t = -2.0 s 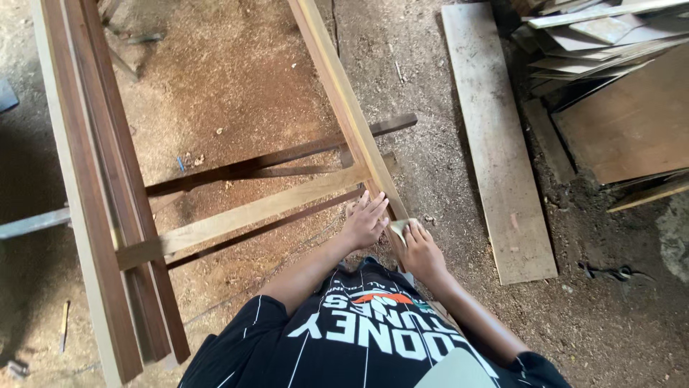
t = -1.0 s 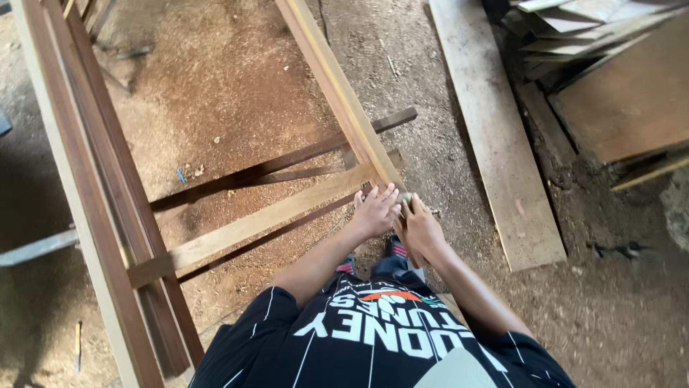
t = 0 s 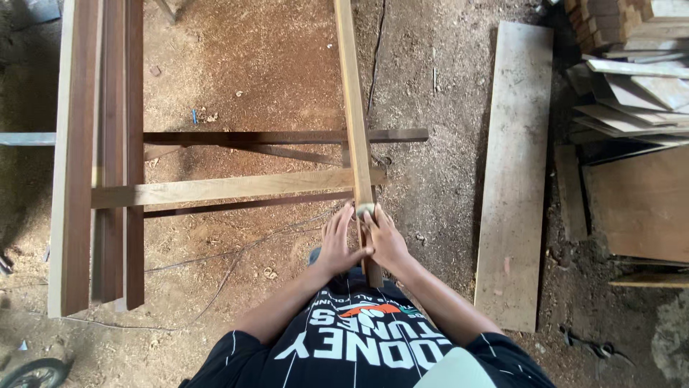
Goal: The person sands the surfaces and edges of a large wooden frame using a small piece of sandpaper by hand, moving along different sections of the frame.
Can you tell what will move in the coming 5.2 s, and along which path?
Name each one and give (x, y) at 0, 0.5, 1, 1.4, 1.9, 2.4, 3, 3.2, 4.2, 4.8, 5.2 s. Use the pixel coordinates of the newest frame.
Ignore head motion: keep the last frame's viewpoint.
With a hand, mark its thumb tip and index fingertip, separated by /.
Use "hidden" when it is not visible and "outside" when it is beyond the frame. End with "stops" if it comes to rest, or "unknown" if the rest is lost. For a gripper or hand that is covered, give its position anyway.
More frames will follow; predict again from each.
small pale green piece of sandpaper: (365, 210) (368, 219) (368, 217) (366, 192) (371, 177) (377, 185) (372, 219) (371, 203) (370, 233) (365, 258) (362, 212)
left hand: (372, 251)/(349, 207) (375, 269)/(350, 217) (376, 275)/(349, 221) (377, 273)/(351, 219) (378, 249)/(348, 228) (381, 239)/(350, 231) (385, 253)/(341, 241) (382, 253)/(340, 242) (334, 275)/(333, 260) (324, 279)/(328, 266) (341, 268)/(337, 270)
right hand: (368, 233)/(368, 210) (370, 242)/(371, 227) (364, 232)/(369, 217) (360, 203)/(366, 194) (365, 194)/(362, 191) (379, 191)/(366, 193) (391, 230)/(368, 233) (384, 220)/(367, 220) (381, 249)/(376, 247) (387, 261)/(377, 266) (383, 212)/(372, 220)

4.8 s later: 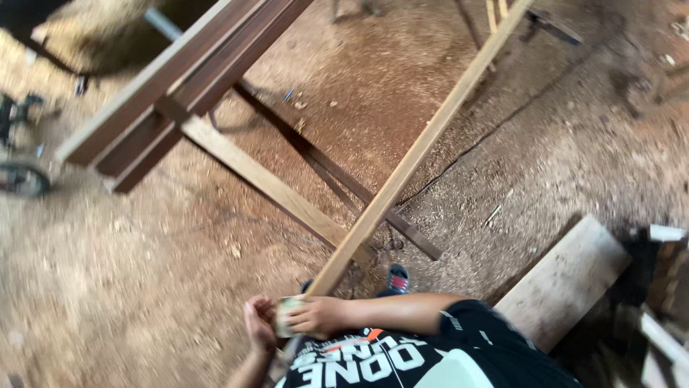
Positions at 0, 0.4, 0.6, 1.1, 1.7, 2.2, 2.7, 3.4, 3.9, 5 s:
small pale green piece of sandpaper: (287, 316) (318, 277) (299, 301) (311, 280) (355, 250) (385, 203) (377, 204) (387, 176) (398, 162) (408, 145)
left hand: (245, 301)/(259, 294) (265, 305)/(262, 304) (266, 302)/(265, 303) (283, 292)/(273, 301) (282, 294)/(277, 305) (312, 254)/(309, 254) (365, 242)/(350, 224) (364, 244)/(352, 225) (367, 241)/(353, 223) (384, 185)/(375, 185)
right hand: (302, 335)/(290, 332) (335, 292)/(320, 290) (315, 316)/(298, 315) (328, 288)/(310, 291) (363, 255)/(354, 258) (386, 217)/(375, 209) (381, 214)/(378, 211) (390, 185)/(390, 188) (396, 170)/(397, 175) (402, 142)/(403, 148)

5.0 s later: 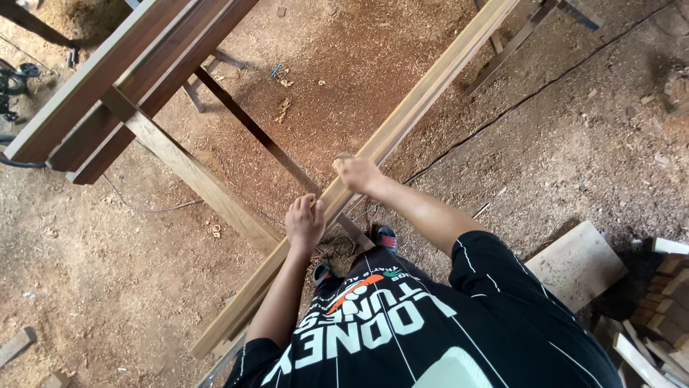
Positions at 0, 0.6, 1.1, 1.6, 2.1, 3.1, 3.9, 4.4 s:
small pale green piece of sandpaper: (343, 162) (368, 129) (362, 141) (359, 153) (351, 166) (371, 136) (381, 131) (395, 116)
left hand: (319, 202)/(313, 199) (325, 201)/(310, 199) (329, 200)/(313, 196) (330, 205)/(314, 204) (334, 208)/(317, 207) (329, 200)/(312, 200) (328, 198)/(311, 200) (321, 198)/(308, 199)
right hand: (335, 159)/(339, 165) (371, 137)/(369, 145) (360, 147)/(368, 156) (351, 162)/(353, 163) (355, 174)/(348, 174) (361, 151)/(369, 167) (370, 139)/(369, 144) (389, 126)/(385, 130)

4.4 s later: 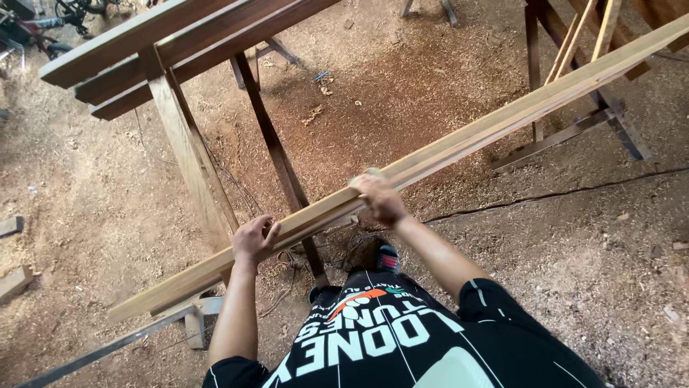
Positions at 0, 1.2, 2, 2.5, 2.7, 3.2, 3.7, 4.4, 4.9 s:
small pale green piece of sandpaper: (369, 178) (420, 160) (398, 164) (427, 151) (447, 147) (454, 137) (487, 128) (548, 91) (571, 84)
left hand: (279, 223)/(271, 218) (274, 221)/(265, 220) (302, 191)/(299, 190) (383, 184)/(387, 164) (379, 187)/(386, 167) (388, 182)/(390, 164) (452, 159)/(453, 129) (455, 161)/(453, 130) (454, 158)/(447, 127)
right hand: (359, 186)/(356, 187) (408, 166)/(408, 175) (397, 170)/(389, 172) (419, 153)/(417, 158) (435, 141)/(431, 149) (463, 131)/(456, 140) (479, 137)/(470, 136) (534, 96)/(528, 91) (554, 85)/(548, 88)

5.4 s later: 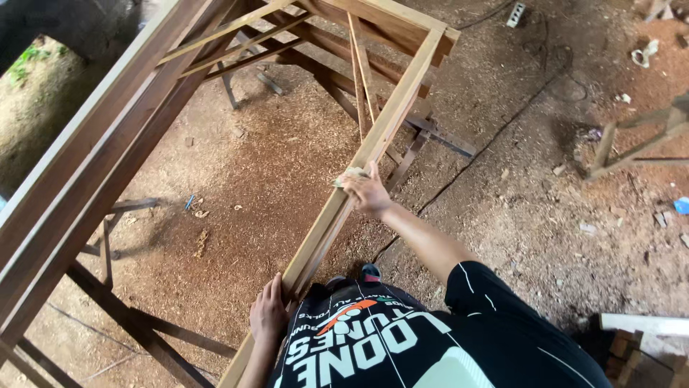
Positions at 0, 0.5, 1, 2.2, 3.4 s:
small pale green piece of sandpaper: (351, 177) (355, 165) (345, 175) (368, 157) (388, 115)
left hand: (297, 299)/(275, 273) (294, 292)/(277, 274) (304, 267)/(286, 244) (335, 227)/(312, 202) (358, 169)/(344, 173)
right hand: (346, 185)/(338, 188) (343, 177)/(333, 171) (335, 184)/(328, 181) (367, 167)/(352, 169) (385, 128)/(375, 124)

